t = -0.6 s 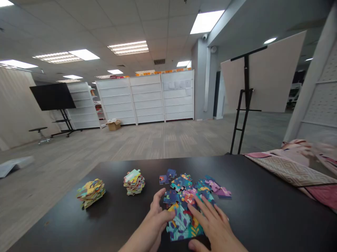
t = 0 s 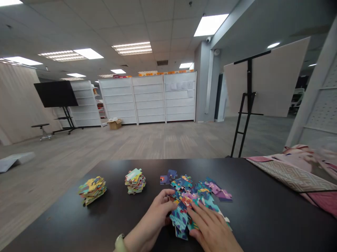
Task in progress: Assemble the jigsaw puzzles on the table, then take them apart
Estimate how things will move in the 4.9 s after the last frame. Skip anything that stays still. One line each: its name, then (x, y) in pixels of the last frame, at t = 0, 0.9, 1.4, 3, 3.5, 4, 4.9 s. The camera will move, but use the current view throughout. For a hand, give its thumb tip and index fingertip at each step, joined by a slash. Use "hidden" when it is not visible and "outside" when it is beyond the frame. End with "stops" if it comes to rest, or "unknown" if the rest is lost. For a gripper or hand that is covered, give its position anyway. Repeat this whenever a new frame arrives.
teal and purple jigsaw puzzle pieces: (189, 205) (195, 213) (200, 217) (177, 197) (188, 203) (190, 210) (195, 205)
left hand: (179, 207)/(176, 194) (189, 218)/(183, 197) (190, 234)/(186, 197) (162, 213)/(169, 207) (183, 223)/(182, 201) (171, 211)/(176, 203) (193, 238)/(199, 210)
right hand: (192, 229)/(185, 210) (209, 210)/(203, 198) (220, 205)/(212, 193) unknown

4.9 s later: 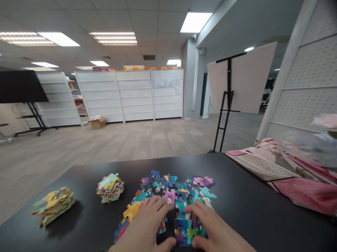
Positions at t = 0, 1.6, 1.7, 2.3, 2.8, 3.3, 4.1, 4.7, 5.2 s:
teal and purple jigsaw puzzle pieces: (174, 206) (178, 204) (178, 204) (179, 203) (180, 205) (163, 209) (171, 205) (177, 204) (168, 211)
left hand: (170, 243)/(177, 212) (172, 217)/(176, 200) (176, 221)/(181, 204) (169, 215)/(187, 207) (176, 212)/(182, 204) outside/(143, 203) (160, 211)/(159, 188) (178, 228)/(175, 188) outside/(163, 193)

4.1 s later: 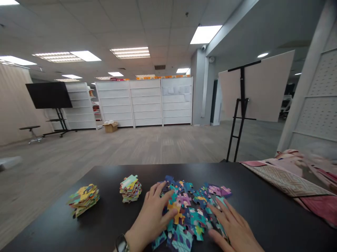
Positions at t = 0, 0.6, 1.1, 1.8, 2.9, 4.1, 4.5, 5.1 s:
teal and purple jigsaw puzzle pieces: (189, 212) (195, 212) (187, 218) (194, 218) (189, 223) (188, 219) (204, 210) (198, 209)
left hand: (179, 216)/(177, 193) (198, 237)/(192, 195) outside/(181, 199) (186, 233)/(183, 198) (185, 242)/(185, 198) outside/(190, 204) (209, 231)/(202, 196) (197, 223)/(192, 198)
right hand: (208, 230)/(206, 210) (207, 228)/(199, 204) (185, 200)/(187, 186) (203, 204)/(202, 190) (192, 199)/(194, 185) (190, 204)/(188, 189) (218, 218)/(220, 195) (182, 174)/(186, 167)

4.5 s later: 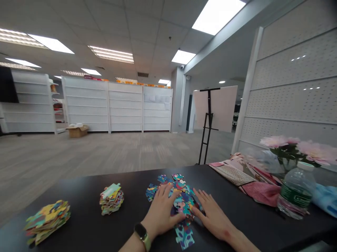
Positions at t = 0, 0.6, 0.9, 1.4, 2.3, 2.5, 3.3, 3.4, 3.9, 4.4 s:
teal and purple jigsaw puzzle pieces: (182, 205) (177, 205) (176, 208) (178, 212) (178, 216) (180, 217) (178, 217) (178, 216) (183, 221) (182, 219)
left hand: (185, 220)/(180, 193) (177, 216)/(172, 197) (174, 216)/(163, 187) (170, 216)/(164, 181) (169, 211)/(157, 178) (168, 211)/(160, 179) (165, 209)/(169, 194) (164, 208)/(169, 194) (166, 213)/(171, 196) (162, 208)/(166, 202)
right hand: (192, 209)/(193, 191) (163, 178)/(166, 171) (161, 188)/(161, 182) (160, 185)/(165, 184) (159, 176)/(162, 173) (162, 180)/(165, 177) (191, 218)/(189, 222) (193, 213)/(190, 218) (168, 188)/(169, 185) (178, 191)/(174, 189)

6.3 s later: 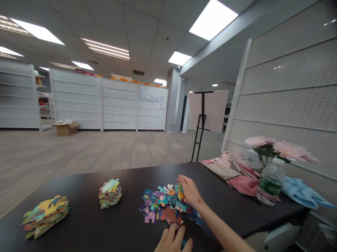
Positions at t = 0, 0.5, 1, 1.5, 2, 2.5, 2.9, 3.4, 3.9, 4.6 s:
teal and purple jigsaw puzzle pieces: (168, 206) (169, 203) (172, 203) (168, 204) (170, 208) (173, 208) (163, 214) (172, 213) (172, 214) (209, 194)
right hand: (180, 175)/(178, 184) (199, 240)/(191, 220) unknown

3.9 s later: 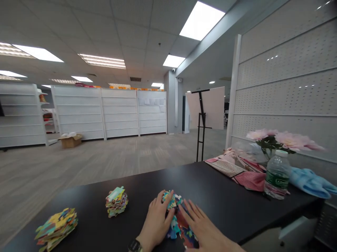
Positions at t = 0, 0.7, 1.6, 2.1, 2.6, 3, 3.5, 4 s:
teal and purple jigsaw puzzle pieces: (178, 217) (214, 193) (218, 184) (210, 181) stops
puzzle piece stack with pale mint top: (116, 202) (116, 202) (116, 202) (116, 202) (116, 202) (141, 192) (174, 177) (174, 177)
left hand: (173, 210)/(174, 193) (204, 185)/(200, 177) (208, 190)/(203, 174) (97, 194)/(96, 184) (99, 192)/(98, 188) (138, 181)/(139, 182) (165, 166)/(163, 164) (56, 202)/(51, 202)
right hand: (186, 251)/(179, 203) (210, 192)/(206, 178) (225, 182)/(220, 179) unknown

